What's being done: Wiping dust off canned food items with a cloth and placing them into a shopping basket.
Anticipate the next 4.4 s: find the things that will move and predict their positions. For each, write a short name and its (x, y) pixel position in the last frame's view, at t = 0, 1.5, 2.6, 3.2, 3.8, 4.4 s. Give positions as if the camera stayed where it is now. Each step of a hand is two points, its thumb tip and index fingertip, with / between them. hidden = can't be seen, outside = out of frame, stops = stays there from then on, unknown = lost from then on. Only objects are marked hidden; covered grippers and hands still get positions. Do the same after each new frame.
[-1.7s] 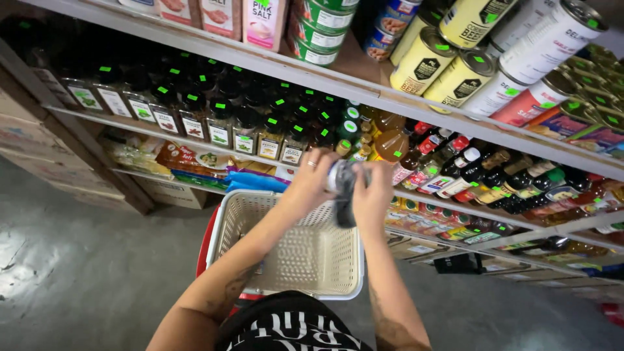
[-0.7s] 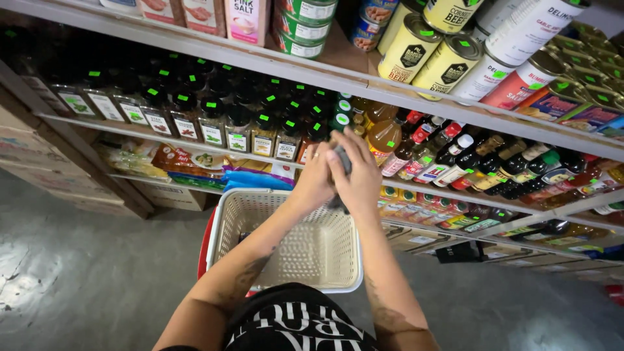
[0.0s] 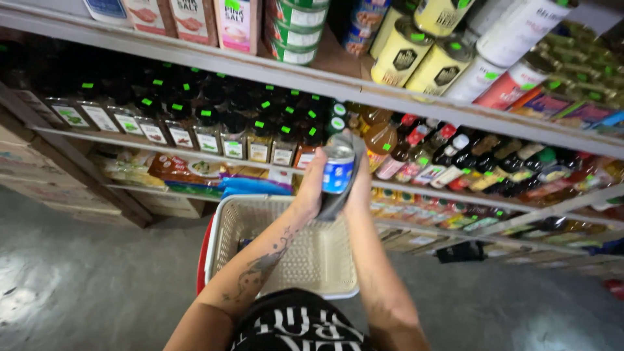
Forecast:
gray cloth: (341, 193) (358, 183) (375, 71) (375, 77) (371, 74) (369, 76)
small blue can: (337, 170) (342, 164) (366, 47) stops
left hand: (316, 154)/(336, 157) (345, 179)/(338, 140) (375, 60)/(355, 31) (370, 61)/(359, 43) (368, 51)/(356, 41) (364, 56)/(354, 41)
right hand: (363, 149)/(345, 137) (364, 158)/(365, 154) (370, 72)/(386, 50) (370, 74)/(378, 50) stops

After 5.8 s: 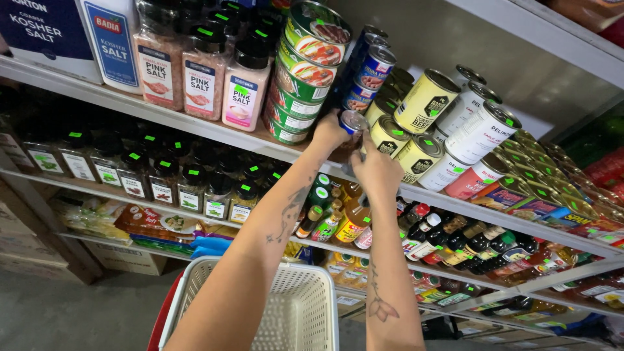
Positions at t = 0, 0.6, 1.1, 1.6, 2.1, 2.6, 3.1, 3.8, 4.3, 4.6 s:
gray cloth: (359, 156) (298, 259) (264, 315) (255, 333) (261, 337) (270, 250) (300, 227) (346, 209) (337, 213) (330, 196)
small blue can: hidden hidden hidden (235, 298) (252, 313) (263, 259) (289, 241) (318, 207) (331, 229) (307, 197)
left hand: (357, 135)/(341, 111) (360, 134)/(355, 107) (244, 302)/(241, 293) (233, 313)/(225, 314) (258, 325)/(257, 316) (271, 277)/(258, 243) (289, 259)/(282, 218) (315, 201)/(337, 202) (343, 246)/(337, 201) (307, 192)/(339, 192)
right hand: (355, 154)/(365, 130) (359, 158)/(364, 153) (262, 282)/(267, 284) (247, 321)/(245, 314) (255, 308)/(257, 298) (268, 267)/(270, 262) (297, 239)/(299, 232) (341, 239)/(365, 203) (352, 195)/(339, 187) (334, 233)/(334, 198)

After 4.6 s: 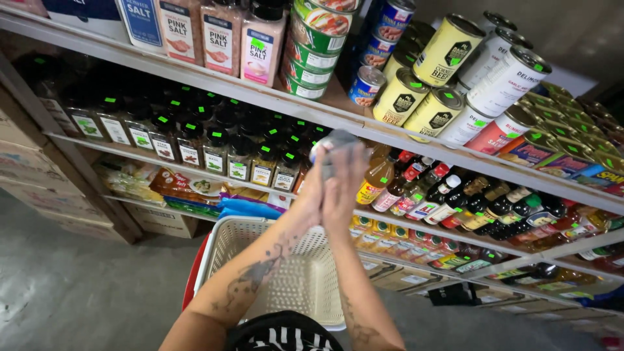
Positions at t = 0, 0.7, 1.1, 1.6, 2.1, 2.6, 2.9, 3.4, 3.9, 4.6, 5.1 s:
gray cloth: (336, 149) (338, 164) (331, 163) (341, 154) (347, 174) (379, 146) (371, 141) (373, 141) (370, 142) stops
small blue can: (319, 153) (330, 172) (331, 173) (333, 174) (334, 170) (384, 68) (379, 54) stops
left hand: (318, 149)/(347, 149) (343, 187)/(324, 148) (340, 187)/(328, 151) (338, 190)/(332, 151) (330, 160)/(343, 154) (394, 80)/(380, 41) (385, 57)/(375, 27) (382, 59)/(364, 37) (385, 68)/(362, 44) (385, 69)/(368, 53) (388, 63)/(370, 35)
right hand: (338, 179)/(340, 152) (346, 168)/(346, 163) (335, 185)/(332, 173) (339, 177)/(339, 165) (363, 162)/(357, 155) (389, 124)/(404, 89) (369, 113)/(381, 74) (368, 111)/(376, 81) (366, 112)/(375, 82) (366, 112)/(370, 93) (365, 112)/(370, 94)

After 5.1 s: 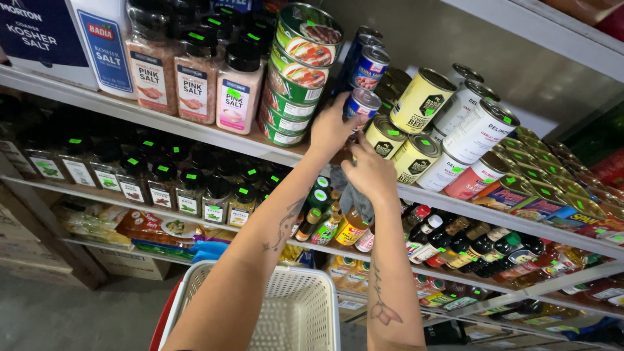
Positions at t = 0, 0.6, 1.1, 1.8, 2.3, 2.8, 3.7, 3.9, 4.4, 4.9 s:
gray cloth: (351, 197) (347, 198) (293, 296) (243, 296) (257, 312) (273, 260) (308, 235) (305, 255) (305, 235) (297, 224)
small blue can: hidden hidden hidden (229, 284) (245, 289) (259, 249) (295, 223) (296, 223) (294, 234) (301, 229)
left hand: (366, 118)/(348, 91) (367, 123)/(343, 92) (272, 257)/(274, 244) (240, 299)/(234, 295) (249, 301)/(242, 284) (263, 261)/(255, 226) (276, 204)/(292, 207) (268, 204)/(294, 206) (289, 213)/(294, 211) (271, 199)/(311, 207)
right hand: (345, 164)/(349, 146) (346, 168)/(351, 157) (292, 271)/(292, 268) (243, 279)/(242, 278) (258, 283)/(264, 278) (279, 223)/(275, 220) (325, 210)/(310, 196) (330, 223)/(327, 217) (305, 233)/(305, 227) (312, 230)/(309, 212)

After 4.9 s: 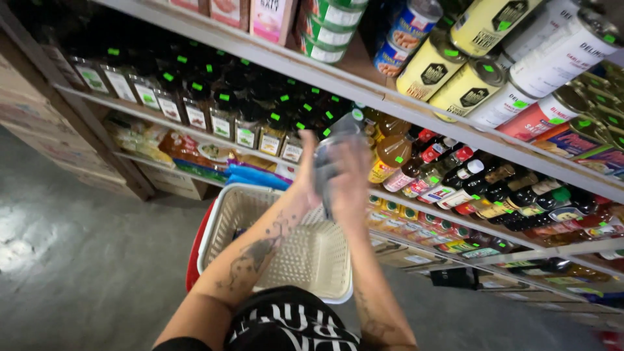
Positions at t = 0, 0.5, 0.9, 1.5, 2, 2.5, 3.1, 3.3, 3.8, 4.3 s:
gray cloth: (333, 161) (372, 165) (353, 178) (347, 170) (415, 143) (433, 68) (416, 94) (415, 94) (415, 93) (410, 96)
small blue can: (335, 166) (342, 162) (347, 172) (340, 155) (420, 68) outside outside outside outside outside
left hand: (306, 133)/(347, 145) (350, 166)/(349, 152) (348, 182)/(349, 148) (341, 148)/(350, 151) (419, 88)/(404, 41) outside outside outside outside outside/(404, 26)
right hand: (348, 168)/(346, 149) (389, 141)/(380, 143) (360, 141)/(353, 137) (369, 159)/(377, 134) (405, 109)/(437, 80) (438, 21)/outside (415, 55)/(449, 1) (414, 57)/outside (415, 62)/outside (411, 64)/(440, 6)

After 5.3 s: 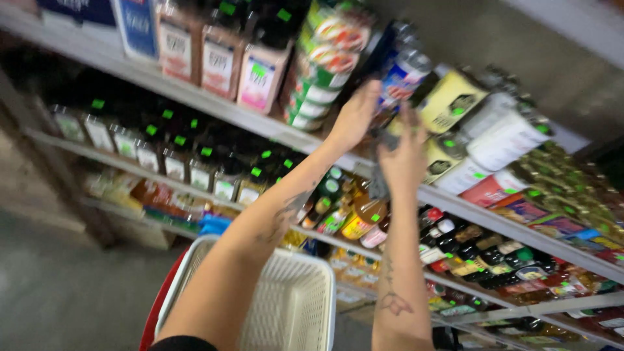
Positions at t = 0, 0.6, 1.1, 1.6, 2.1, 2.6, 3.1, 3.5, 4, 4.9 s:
gray cloth: (381, 164) (268, 312) (235, 280) (243, 287) (268, 274) (334, 237) (390, 197) (384, 198) (416, 190) (393, 192)
small blue can: hidden (212, 309) (220, 298) (230, 283) (244, 265) (311, 229) (399, 164) (378, 164) stops
small blue can: hidden (219, 282) (225, 277) (231, 272) (253, 246) (322, 204) (423, 136) (403, 143) (400, 144) (397, 142)
left hand: (371, 87)/(377, 85) (238, 275)/(234, 277) (230, 281)/(220, 281) (237, 279)/(223, 272) (255, 284)/(242, 248) (329, 239)/(323, 191) (411, 168)/(405, 116) (390, 165)/(386, 125) (375, 171)/(371, 136) (378, 171)/(370, 140)
right hand: (381, 143)/(408, 105) (256, 296)/(259, 287) (233, 281)/(236, 269) (238, 275)/(241, 261) (260, 254)/(275, 231) (322, 218)/(347, 197) (381, 172)/(422, 153) (376, 172)/(400, 169) (412, 158)/(425, 139) (397, 162)/(409, 163)

